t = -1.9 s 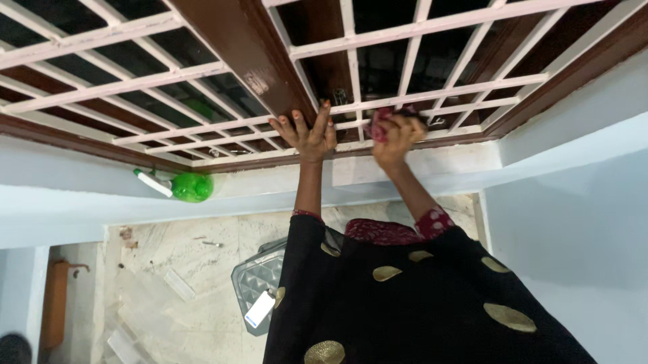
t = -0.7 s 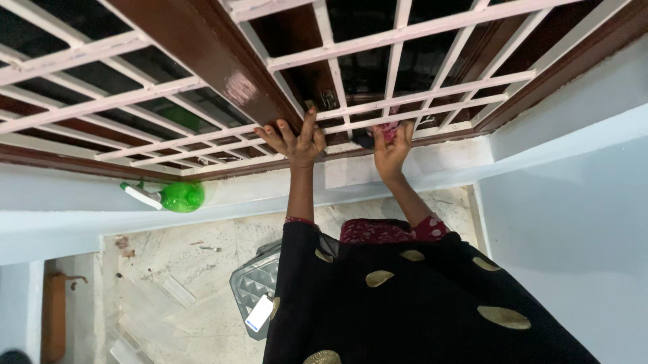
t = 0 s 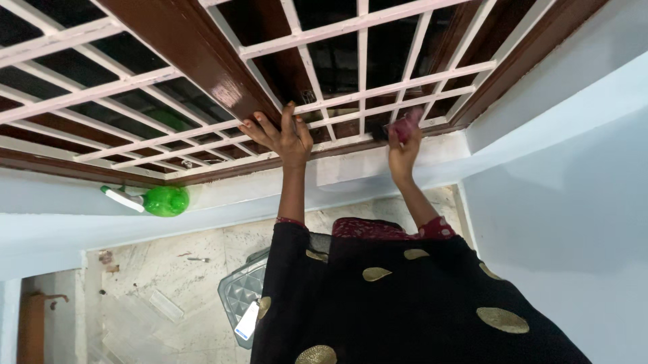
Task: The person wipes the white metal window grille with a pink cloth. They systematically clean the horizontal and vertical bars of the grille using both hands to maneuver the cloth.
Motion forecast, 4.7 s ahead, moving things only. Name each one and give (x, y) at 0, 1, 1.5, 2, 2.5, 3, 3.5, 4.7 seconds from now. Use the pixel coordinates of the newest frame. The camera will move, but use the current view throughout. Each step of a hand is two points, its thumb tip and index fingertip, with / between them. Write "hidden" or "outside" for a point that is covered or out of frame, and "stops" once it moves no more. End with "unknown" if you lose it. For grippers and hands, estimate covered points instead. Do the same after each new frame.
pink patterned cloth: (404, 126) (441, 114) (476, 115) (493, 90) (421, 138) (369, 127) (298, 112) (322, 135)
left hand: (293, 114)/(293, 105) (291, 111)/(286, 103) (287, 108)/(282, 99) (285, 110)/(280, 101) (292, 118)/(286, 111) (294, 121)/(289, 107) (301, 121)/(287, 104) (296, 125)/(294, 110)
right hand: (391, 129)/(406, 117) (434, 107)/(445, 99) (479, 117)/(497, 102) (480, 105)/(491, 82) (416, 136)/(422, 133) (304, 162)/(306, 159) (311, 127)/(293, 114) (323, 142)/(319, 142)

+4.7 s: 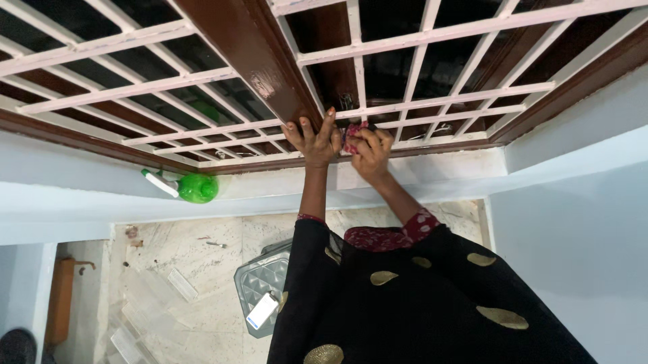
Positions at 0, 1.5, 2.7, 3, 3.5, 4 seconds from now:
pink patterned cloth: (354, 138) (381, 155) (389, 164) (396, 157) (358, 163) (361, 163)
left hand: (332, 126)/(332, 110) (391, 160)/(376, 145) (353, 160)/(348, 146) (372, 167)/(372, 156) (333, 157)/(349, 150) (341, 156)/(354, 153)
right hand: (355, 145)/(351, 145) (401, 155)/(384, 127) (423, 136)/(420, 135) (384, 164)/(376, 157) (392, 150)/(376, 143) (390, 152)/(381, 150)

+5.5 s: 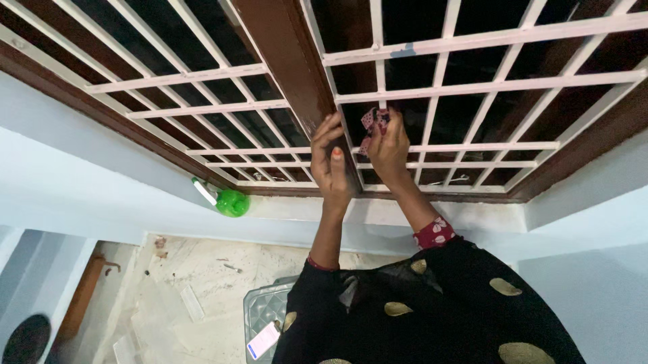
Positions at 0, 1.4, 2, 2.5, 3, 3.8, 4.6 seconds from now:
pink patterned cloth: (373, 127) (642, 87) (367, 51) (526, 90) (486, 122) (444, 156) (422, 166)
left hand: (338, 148)/(341, 129) (371, 152)/(364, 148) (372, 154)/(365, 145) (365, 150)/(361, 142) (363, 149)/(359, 141) (355, 159)/(350, 141) (363, 154)/(359, 140)
right hand: (377, 123)/(387, 107) (634, 70)/(628, 61) (337, 79)/(328, 65) (519, 93)/(517, 83) outside (427, 161)/(427, 155) (418, 177)/(416, 173)

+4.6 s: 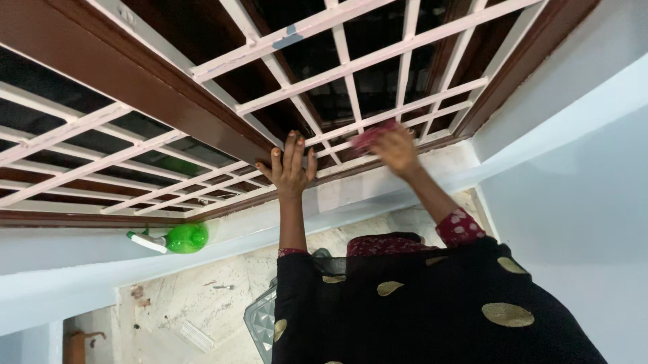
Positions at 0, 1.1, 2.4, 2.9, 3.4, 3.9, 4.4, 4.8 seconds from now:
pink patterned cloth: (375, 135) (428, 151) (334, 170) (362, 154) (361, 164) (385, 132) (409, 150) (421, 130)
left hand: (310, 148)/(300, 137) (301, 153)/(298, 144) (299, 149)/(297, 141) (296, 150)/(294, 140) (296, 151)/(296, 142) (291, 152)/(286, 142) stops
right hand: (375, 149)/(371, 146) (417, 162)/(425, 145) (327, 173)/(337, 175) (363, 156)/(365, 151) (366, 164)/(370, 164) (383, 139)/(388, 137) (409, 154)/(414, 146) (420, 134)/(424, 137)

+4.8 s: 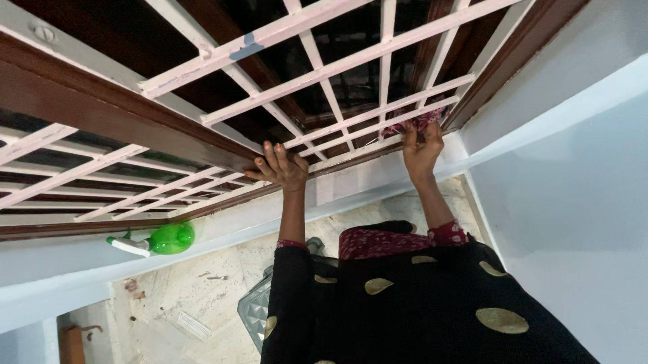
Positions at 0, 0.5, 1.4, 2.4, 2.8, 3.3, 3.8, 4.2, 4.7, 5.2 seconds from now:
pink patterned cloth: (413, 121) (434, 118) (314, 156) (310, 148) (286, 150) (296, 141) (369, 132) (376, 49) (157, 132) outside
left hand: (284, 153)/(278, 142) (286, 146)/(278, 135) (291, 142)/(281, 140) (287, 150)/(275, 141) (282, 146)/(271, 151) (287, 150)/(264, 139) (274, 155)/(264, 147) (275, 155)/(263, 143) (277, 153)/(262, 143) (282, 156)/(274, 143)
right hand: (412, 125)/(417, 128) (439, 126)/(444, 112) (317, 166)/(307, 164) (303, 139)/(302, 141) (271, 161)/(263, 164) (292, 149)/(275, 151) (373, 130)/(362, 122) (369, 64)/(355, 57) (187, 126)/(155, 122) (396, 1)/outside

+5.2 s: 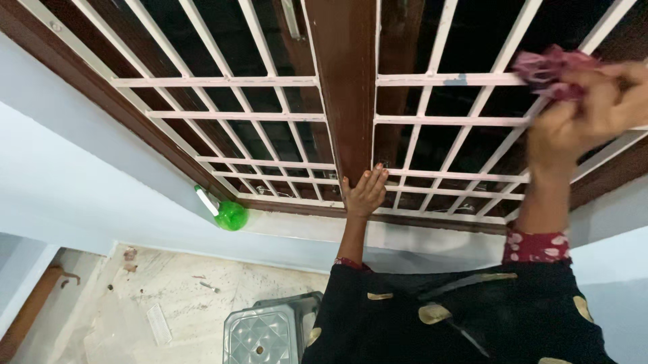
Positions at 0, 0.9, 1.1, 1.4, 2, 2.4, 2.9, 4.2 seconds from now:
pink patterned cloth: (555, 74) (371, 133) (424, 124) outside (398, 91) (508, 117) outside (482, 198)
left hand: (384, 177)/(390, 162) (378, 181)/(375, 166) (376, 177)/(380, 163) (380, 176)/(386, 163) (381, 178)/(385, 162) (383, 172)/(386, 156) (374, 174)/(380, 159) (370, 176)/(371, 164)
right hand: (581, 95)/(569, 84) (377, 146)/(375, 143) (433, 131)/(421, 129) outside (388, 118)/(382, 106) (507, 136)/(505, 124) outside (480, 208)/(480, 210)

